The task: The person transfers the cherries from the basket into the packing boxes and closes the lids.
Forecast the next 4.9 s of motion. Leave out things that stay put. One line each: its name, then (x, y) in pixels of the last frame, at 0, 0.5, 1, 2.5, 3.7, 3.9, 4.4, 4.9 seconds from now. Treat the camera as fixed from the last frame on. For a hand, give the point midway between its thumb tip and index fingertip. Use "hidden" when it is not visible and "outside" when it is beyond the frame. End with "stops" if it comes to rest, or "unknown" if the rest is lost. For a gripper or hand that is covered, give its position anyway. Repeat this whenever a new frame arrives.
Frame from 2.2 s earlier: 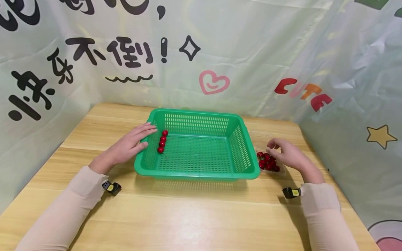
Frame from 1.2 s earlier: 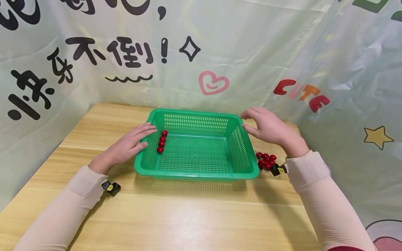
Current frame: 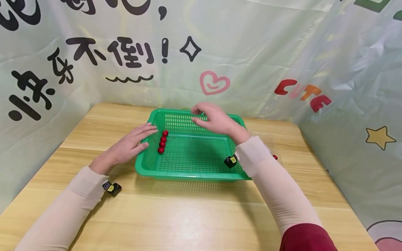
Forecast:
red cherry: (163, 145) (163, 145) (163, 145) (168, 144) (181, 131) (185, 128) (193, 123) (206, 118)
right hand: (195, 117) (178, 121) (165, 134) (168, 147) (181, 133) (184, 130) (192, 126) (206, 120)

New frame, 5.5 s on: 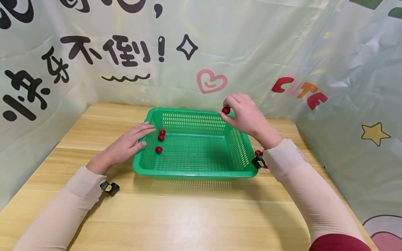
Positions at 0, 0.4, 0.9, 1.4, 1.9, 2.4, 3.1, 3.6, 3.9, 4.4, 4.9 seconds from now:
red cherry: (226, 110) (244, 113) (260, 123) (267, 135) (264, 148) (261, 152) hidden hidden hidden hidden hidden
right hand: (226, 112) (244, 114) (261, 123) (267, 137) (264, 148) (261, 153) (262, 150) (256, 136) (245, 131) (227, 126) (217, 119)

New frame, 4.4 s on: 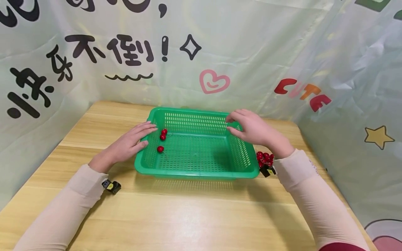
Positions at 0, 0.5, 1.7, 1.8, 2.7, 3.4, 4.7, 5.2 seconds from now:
red cherry: (161, 149) (161, 149) (161, 149) (161, 149) (161, 149) (161, 149) (163, 146) (168, 140)
right hand: (230, 127) (220, 119) (177, 122) (175, 123) (165, 140) (162, 148) (165, 147) (169, 142)

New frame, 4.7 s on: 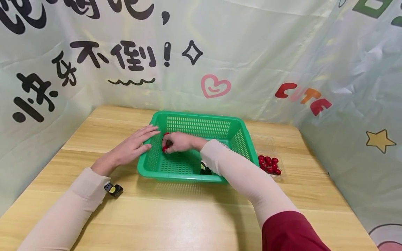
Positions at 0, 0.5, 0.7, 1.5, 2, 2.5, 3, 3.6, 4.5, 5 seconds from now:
red cherry: (165, 149) (170, 143) (176, 140) (196, 133) (207, 129) (223, 122) (242, 122) (263, 137) (267, 154) (267, 155)
right hand: (167, 151) (171, 145) (177, 142) (197, 136) (210, 131) (224, 124) (243, 125) (264, 139) (269, 155) (269, 155)

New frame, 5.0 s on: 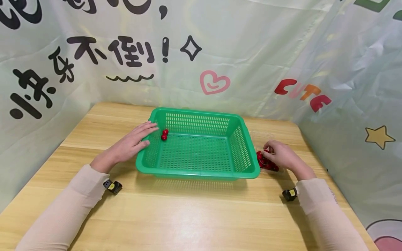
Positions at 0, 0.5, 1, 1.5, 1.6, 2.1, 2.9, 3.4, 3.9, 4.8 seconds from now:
right hand: (268, 152) (264, 142) (246, 127) (224, 118) (219, 117) (200, 113) (182, 112) (171, 119) (165, 127) (166, 136)

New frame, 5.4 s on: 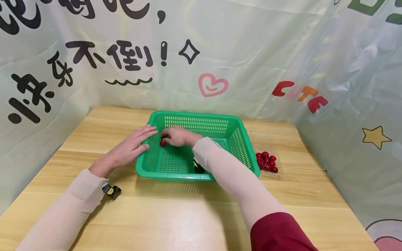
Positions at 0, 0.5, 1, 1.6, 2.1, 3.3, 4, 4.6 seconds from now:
red cherry: (166, 138) (169, 138) (171, 136) (182, 128) (192, 124) (228, 116) (251, 119) (265, 131)
right hand: (164, 138) (169, 142) (172, 138) (184, 131) (194, 127) (229, 120) (251, 123) (266, 135)

